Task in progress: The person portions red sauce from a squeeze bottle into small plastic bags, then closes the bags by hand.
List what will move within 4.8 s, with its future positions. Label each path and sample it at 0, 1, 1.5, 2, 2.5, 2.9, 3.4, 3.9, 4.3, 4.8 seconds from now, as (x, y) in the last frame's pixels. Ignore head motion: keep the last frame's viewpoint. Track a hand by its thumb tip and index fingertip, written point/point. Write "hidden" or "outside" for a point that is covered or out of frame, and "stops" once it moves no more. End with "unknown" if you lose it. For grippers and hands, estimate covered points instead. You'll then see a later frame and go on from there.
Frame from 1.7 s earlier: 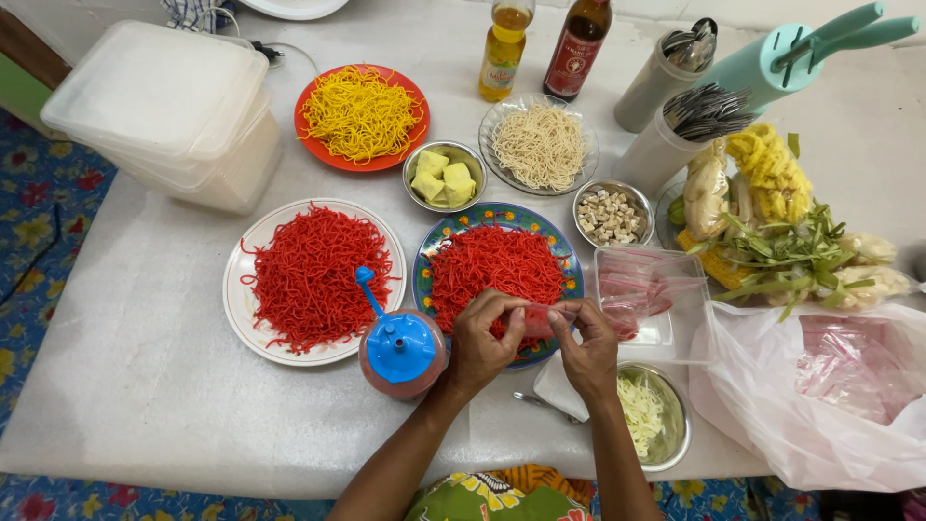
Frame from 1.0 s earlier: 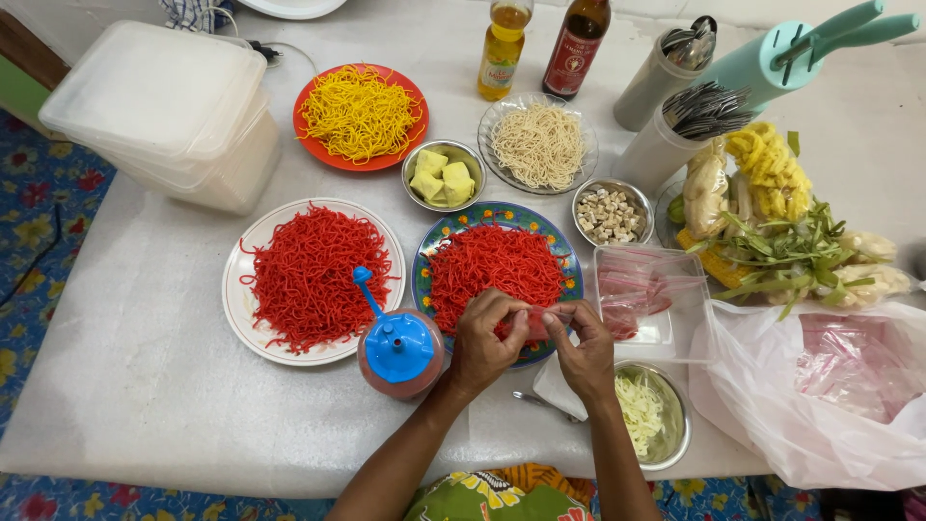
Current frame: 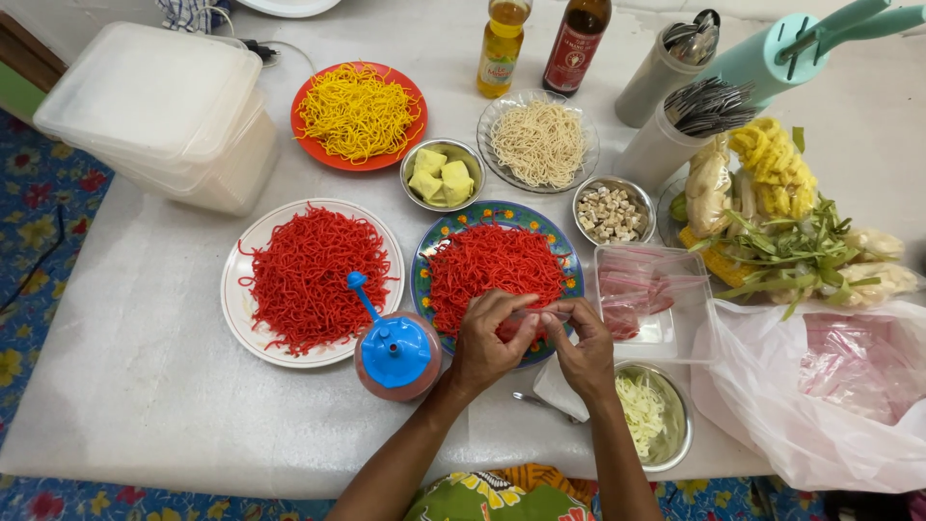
left hand: (534, 317)/(541, 299) (526, 318)/(534, 314) (531, 315)/(537, 302) (529, 318)/(538, 304) (528, 316)/(537, 309) (521, 313)/(531, 310) (522, 314)/(533, 306) (521, 316)/(528, 313) (517, 315)/(524, 311) (516, 313)/(523, 307)
right hand: (541, 316)/(541, 310) (541, 317)/(540, 312) (542, 312)/(539, 305) (547, 313)/(546, 310) (548, 314)/(546, 312) (545, 314)/(549, 302) (551, 311)/(547, 308) (550, 312)/(546, 310) (555, 311)/(551, 308) (561, 309)/(556, 307)

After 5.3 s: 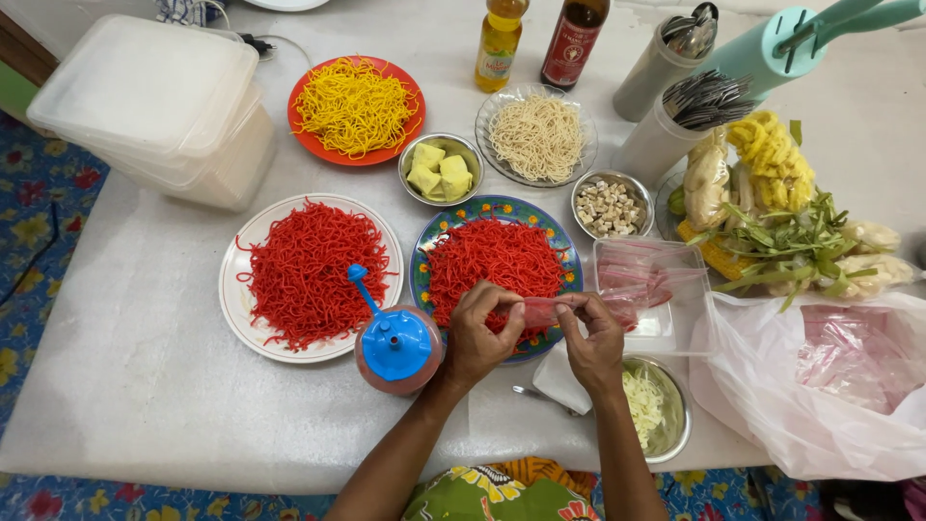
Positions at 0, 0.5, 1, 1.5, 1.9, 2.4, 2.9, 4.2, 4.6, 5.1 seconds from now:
right hand: (559, 305)/(554, 300) (549, 309)/(546, 305) (545, 312)/(541, 307) (551, 312)/(548, 309) (543, 315)/(540, 311) (541, 314)/(541, 310) (544, 314)/(541, 310) (563, 307)/(562, 304) (565, 306)/(566, 302) (575, 305)/(574, 304)

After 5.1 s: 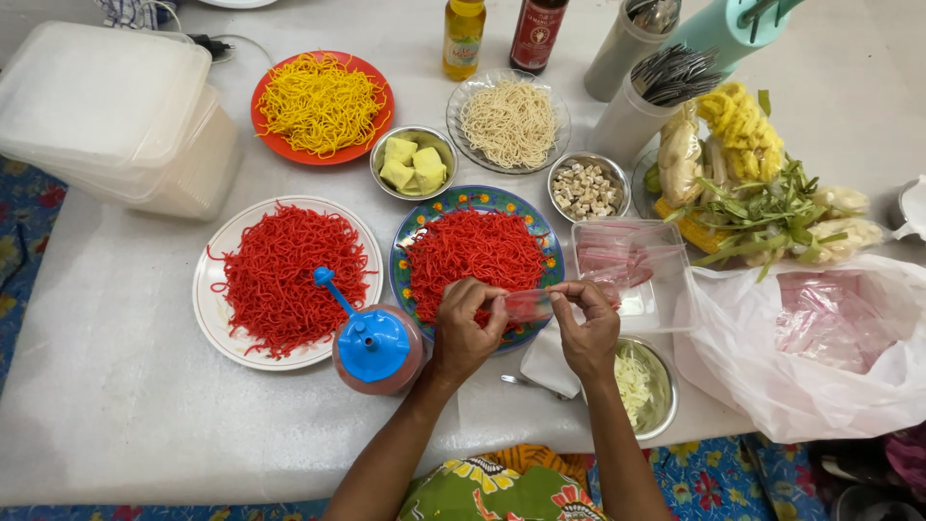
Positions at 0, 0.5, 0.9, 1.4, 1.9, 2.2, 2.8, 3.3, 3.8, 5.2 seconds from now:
small plastic bag of red sauce: (527, 304) (533, 304) (565, 295) (544, 316) (547, 327) (628, 300) (661, 299) (650, 292) (646, 286) (643, 292)
left hand: (500, 299)/(509, 294) (507, 304)/(504, 283) (511, 323)/(507, 297) (519, 330)/(521, 314) (523, 345)/(515, 321) (513, 363)/(506, 338) (511, 372)/(510, 353) (509, 371)/(510, 362) (508, 369)/(511, 364) outside
right hand: (553, 293)/(552, 291) (562, 298)/(563, 292) (611, 290)/(607, 285) (576, 311)/(575, 304) (579, 317)/(578, 311) (678, 294)/(678, 290) (699, 282)/(698, 279) (680, 280)/(682, 274) (677, 273)/(684, 256) (633, 311)/(641, 297)

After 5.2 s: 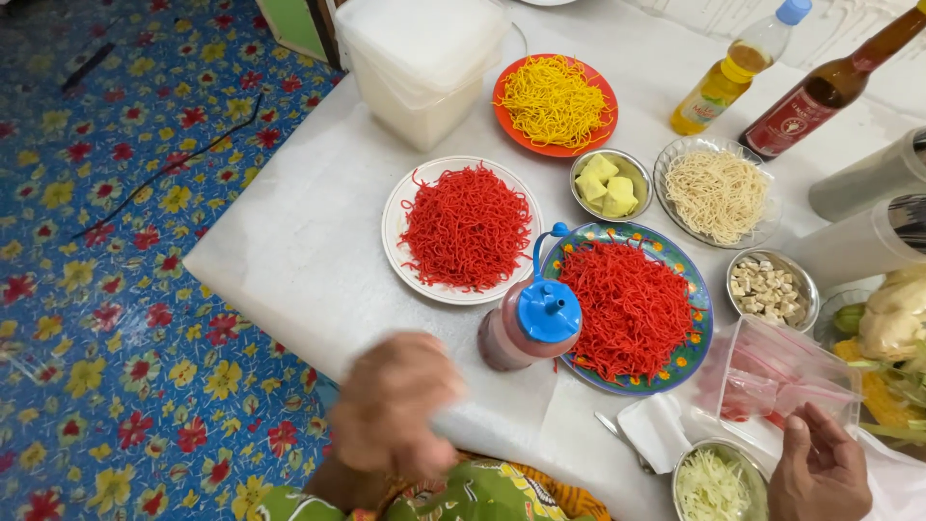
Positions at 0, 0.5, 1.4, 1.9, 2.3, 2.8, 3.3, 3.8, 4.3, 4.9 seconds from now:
small empty clear plastic bag: hidden hidden hidden hidden hidden hidden hidden outside outside (683, 397)
left hand: (425, 439)/(439, 396) (219, 228)/(161, 223) (590, 505)/(618, 496) (639, 478)/(649, 475) (653, 471)/(660, 465) (648, 471)/(656, 463) (645, 470)/(656, 463) (644, 469)/(653, 462) (646, 468)/(657, 459) (680, 419)/(678, 371)
right hand: (796, 423)/(813, 414) (816, 433)/(831, 423) (716, 418)/(726, 403) (765, 422)/(784, 408) (763, 423)/(774, 409) outside outside outside outside (705, 409)/(717, 406)

